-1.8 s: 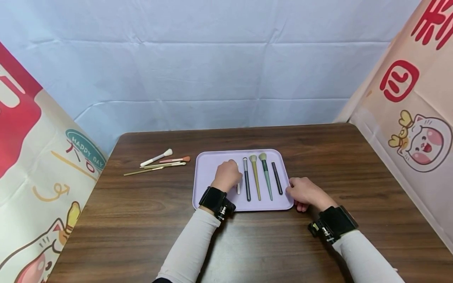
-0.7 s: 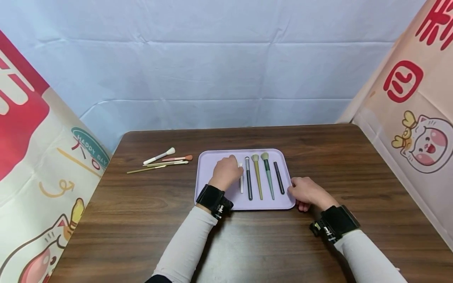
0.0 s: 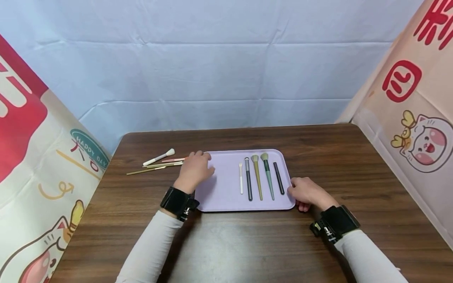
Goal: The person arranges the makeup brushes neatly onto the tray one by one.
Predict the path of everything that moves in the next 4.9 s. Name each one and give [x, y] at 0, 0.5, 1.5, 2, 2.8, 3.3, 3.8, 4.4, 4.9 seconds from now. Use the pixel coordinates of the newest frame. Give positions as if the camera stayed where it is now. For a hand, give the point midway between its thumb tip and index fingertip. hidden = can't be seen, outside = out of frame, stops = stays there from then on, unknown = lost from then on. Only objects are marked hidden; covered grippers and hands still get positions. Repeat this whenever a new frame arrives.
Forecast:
thin gold makeup brush: [146, 171] [146, 171] [146, 171] [151, 170] [151, 174] [155, 172] [164, 171] [179, 175] [201, 177]
left hand: [217, 164] [189, 166] [158, 171] [156, 171] [157, 174] [160, 174] [169, 173] [186, 174] [206, 178]

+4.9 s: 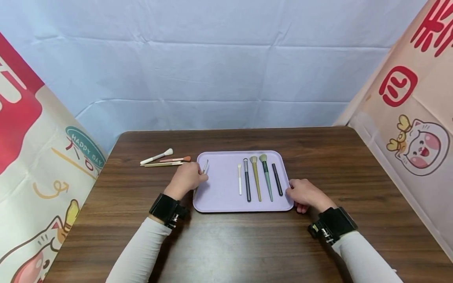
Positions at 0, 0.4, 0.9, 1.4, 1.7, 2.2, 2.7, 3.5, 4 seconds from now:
thin gold makeup brush: [201, 178] [214, 181] [224, 183] [228, 183] stops
left hand: [205, 178] [218, 180] [228, 180] [234, 180] [235, 181] [236, 180] [236, 179] [229, 174] [214, 168]

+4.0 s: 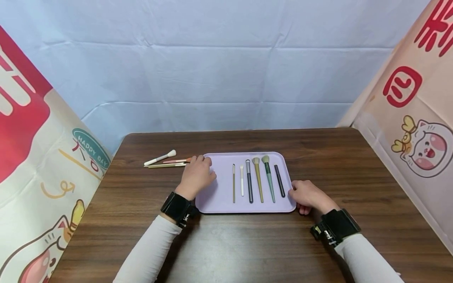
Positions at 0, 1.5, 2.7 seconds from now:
left hand: [217, 169] [192, 169] [177, 169]

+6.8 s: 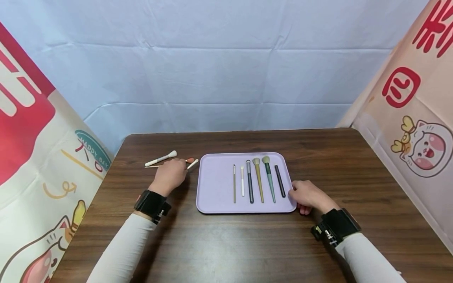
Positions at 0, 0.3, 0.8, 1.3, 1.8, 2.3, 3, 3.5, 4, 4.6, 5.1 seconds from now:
olive-gold makeup brush with white tip: [184, 172] [187, 173] [193, 173] [197, 174] [205, 175] [211, 177] [216, 180] [219, 180] [222, 181] [226, 182] [227, 183]
left hand: [191, 171] [193, 171] [199, 168] [203, 172] [209, 173] [216, 173] [221, 174] [225, 174] [228, 174] [231, 176] [232, 177]

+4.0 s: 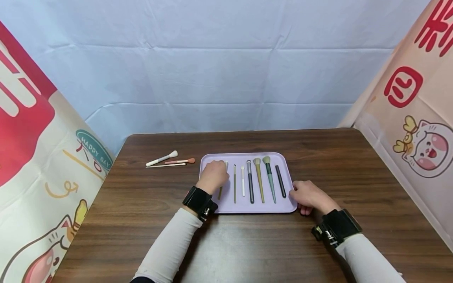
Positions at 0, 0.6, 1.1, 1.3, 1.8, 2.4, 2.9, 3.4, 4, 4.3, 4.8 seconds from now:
left hand: [229, 174] [231, 176] [233, 177] [234, 178] [235, 179] [236, 178] [234, 174] [223, 167] [207, 167] [200, 166] [188, 167]

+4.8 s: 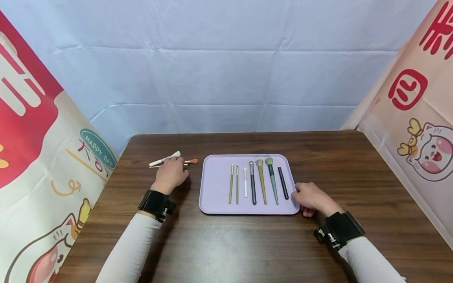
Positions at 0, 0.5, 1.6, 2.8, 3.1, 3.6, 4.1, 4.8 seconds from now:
thin cream makeup brush: [156, 167] [156, 167] [172, 164] [175, 168] [176, 168] [179, 171] [188, 175] [203, 179]
left hand: [190, 168] [181, 167] [178, 165] [182, 169] [185, 169] [187, 172] [195, 174] [206, 177]

